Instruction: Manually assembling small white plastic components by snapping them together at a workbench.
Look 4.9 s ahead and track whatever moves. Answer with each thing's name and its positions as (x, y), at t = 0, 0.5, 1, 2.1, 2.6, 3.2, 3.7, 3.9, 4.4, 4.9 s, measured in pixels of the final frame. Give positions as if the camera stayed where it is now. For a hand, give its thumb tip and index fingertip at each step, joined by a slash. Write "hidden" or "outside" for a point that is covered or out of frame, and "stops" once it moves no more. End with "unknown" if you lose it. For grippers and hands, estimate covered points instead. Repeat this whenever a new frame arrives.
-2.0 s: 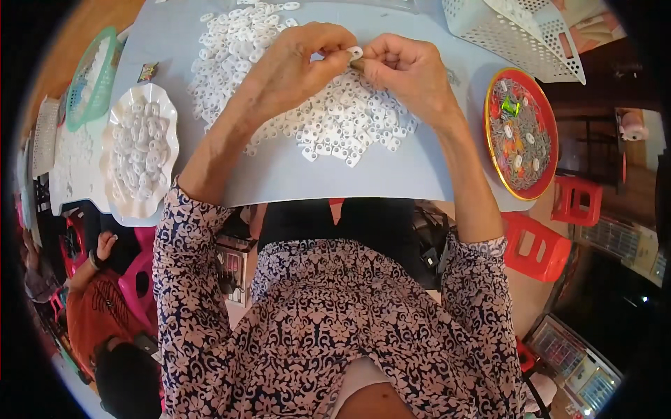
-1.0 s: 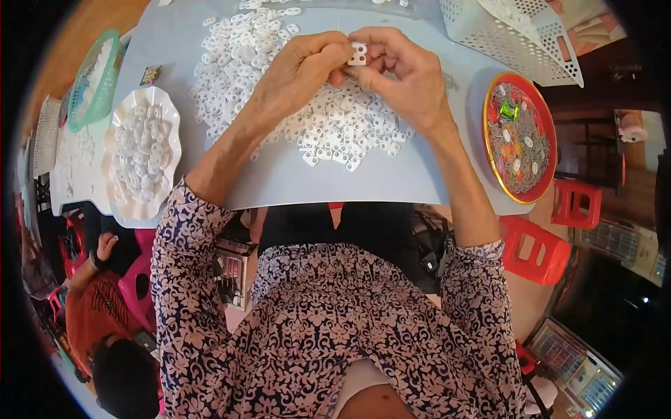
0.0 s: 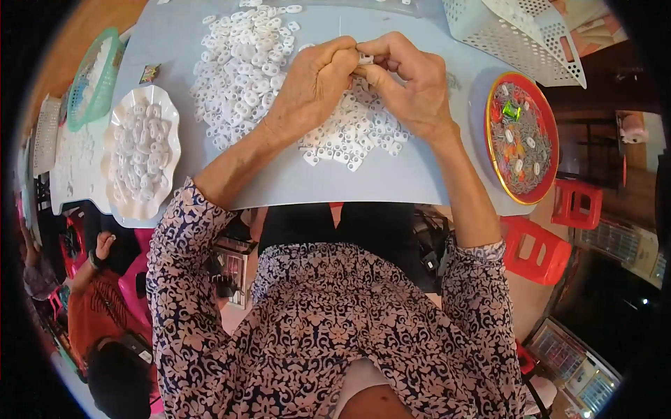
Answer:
white oval plastic casing: (365, 61) (366, 56) (408, 23) hidden hidden hidden hidden hidden hidden hidden
left hand: (350, 51)/(347, 72) (350, 48)/(346, 70) (346, 41)/(350, 54) outside outside outside/(282, 5) (318, 68)/(324, 62) (318, 54)/(321, 49) (338, 58)/(339, 52) (341, 46)/(343, 54)
right hand: (357, 70)/(367, 55) (382, 46)/(371, 43) (406, 33)/(402, 28) (296, 85)/(290, 66) (245, 45)/(239, 23) (318, 37)/(308, 31) (420, 54)/(417, 50) (400, 64)/(395, 57) (383, 62)/(383, 56) (361, 44)/(360, 46)

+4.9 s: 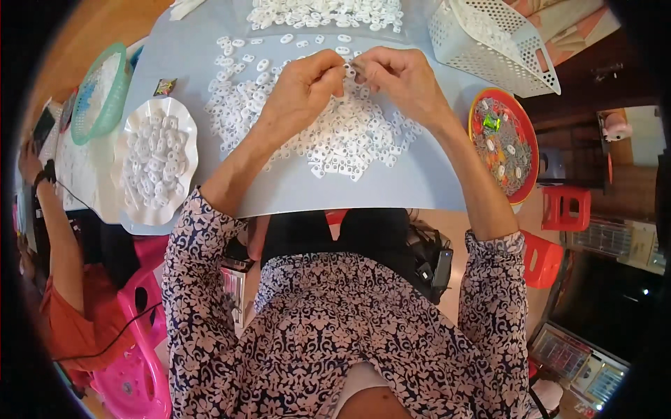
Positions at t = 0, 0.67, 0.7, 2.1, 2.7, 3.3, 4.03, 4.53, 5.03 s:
small white plastic insert: (349, 69) (348, 70) (349, 68) (328, 56) (332, 61) (332, 60) (339, 65) stops
left hand: (340, 72)/(342, 78) (338, 66)/(346, 78) (339, 67)/(346, 78) (320, 55)/(329, 68) (326, 61)/(333, 73) (329, 63)/(337, 74) (332, 68)/(339, 79) (338, 66)/(348, 72) (334, 63)/(351, 70)
right hand: (358, 70)/(356, 71) (358, 74)/(352, 63) (359, 74)/(353, 62) (379, 67)/(381, 66) (382, 46)/(383, 43) (393, 45)/(394, 45) (388, 53)/(391, 49) (371, 49)/(362, 46) (356, 68)/(347, 55)

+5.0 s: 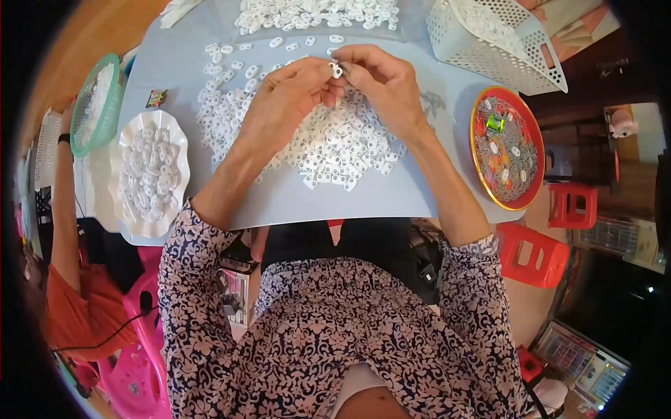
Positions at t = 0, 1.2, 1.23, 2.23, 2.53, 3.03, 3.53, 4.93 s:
left hand: (325, 67)/(344, 74) (328, 75)/(340, 80) (328, 75)/(340, 80) (331, 75)/(339, 77) (330, 74)/(338, 76) (333, 76)/(342, 79) (330, 72)/(340, 70) (337, 80)/(344, 85)
right hand: (349, 71)/(340, 58) (345, 71)/(341, 73) (346, 71)/(341, 73) (350, 71)/(347, 76) (349, 69)/(346, 74) (350, 70)/(349, 80) (352, 63)/(346, 72) (349, 69)/(352, 79)

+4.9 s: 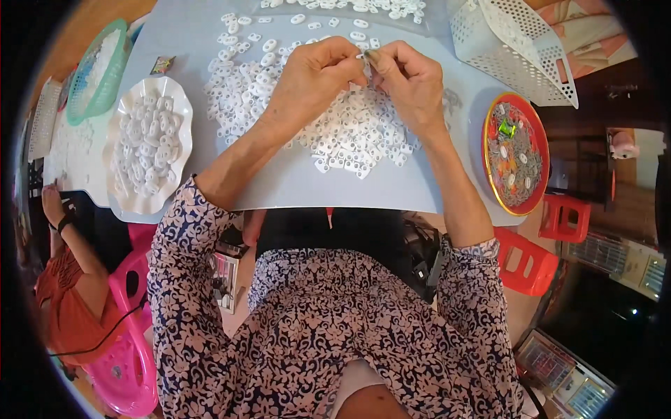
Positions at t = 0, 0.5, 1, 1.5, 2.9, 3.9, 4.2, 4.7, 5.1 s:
right hand: (373, 55)/(373, 66) (373, 54)/(370, 59) (372, 52)/(367, 61) (375, 49)/(369, 51) (381, 58)/(372, 44) (383, 51)/(367, 48) (386, 60)/(369, 48) (384, 58)/(366, 49) (385, 51)/(368, 48)

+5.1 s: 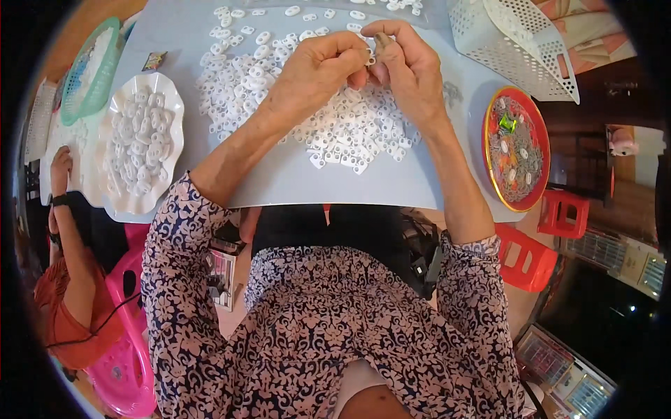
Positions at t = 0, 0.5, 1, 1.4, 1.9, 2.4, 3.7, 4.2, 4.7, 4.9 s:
small white plastic insert: (370, 57) (364, 48) (368, 52) (364, 41) (382, 33) (379, 37) (379, 31) (361, 40) (357, 43) (357, 43)
left hand: (361, 55)/(365, 69) (356, 48)/(365, 62) (362, 51)/(369, 63) (353, 42)/(364, 53) (349, 52)/(353, 56) (348, 73)/(345, 70) (352, 48)/(355, 63) (336, 35)/(341, 56) (336, 37)/(333, 59) (338, 40)/(334, 62)
right hand: (383, 42)/(366, 39) (386, 35)/(372, 39) (375, 41)/(370, 49) (375, 37)/(368, 45) (391, 35)/(385, 35) (386, 39)/(376, 37) (394, 33)/(379, 29) (366, 53)/(363, 36) (364, 59)/(361, 38) (366, 60)/(360, 38)

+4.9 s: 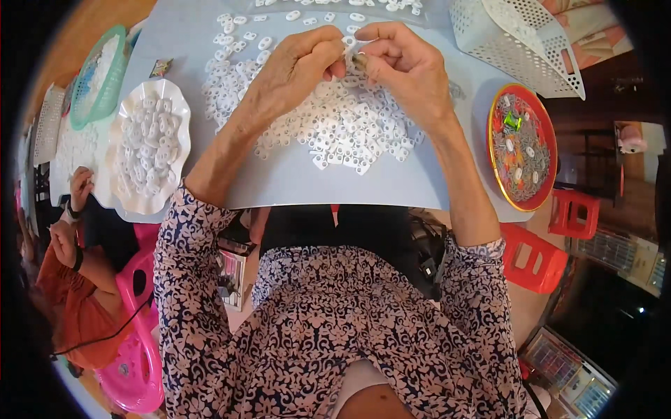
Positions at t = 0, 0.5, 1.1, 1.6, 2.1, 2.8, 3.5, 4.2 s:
white oval plastic casing: (347, 45) (353, 52) (357, 58) (361, 58) (359, 55) hidden hidden hidden
left hand: (336, 43)/(334, 65) (345, 43)/(345, 67) (341, 46)/(339, 70) (349, 54)/(343, 71) (344, 50)/(340, 73) (337, 42)/(342, 61) (349, 63)/(351, 75) (349, 60)/(356, 78)
right hand: (365, 62)/(359, 40) (366, 57)/(359, 33) (348, 70)/(355, 42) (350, 70)/(362, 53) (356, 65)/(355, 55) (525, 9)/(523, 9) (394, 72)/(394, 67) (367, 56)/(366, 59)

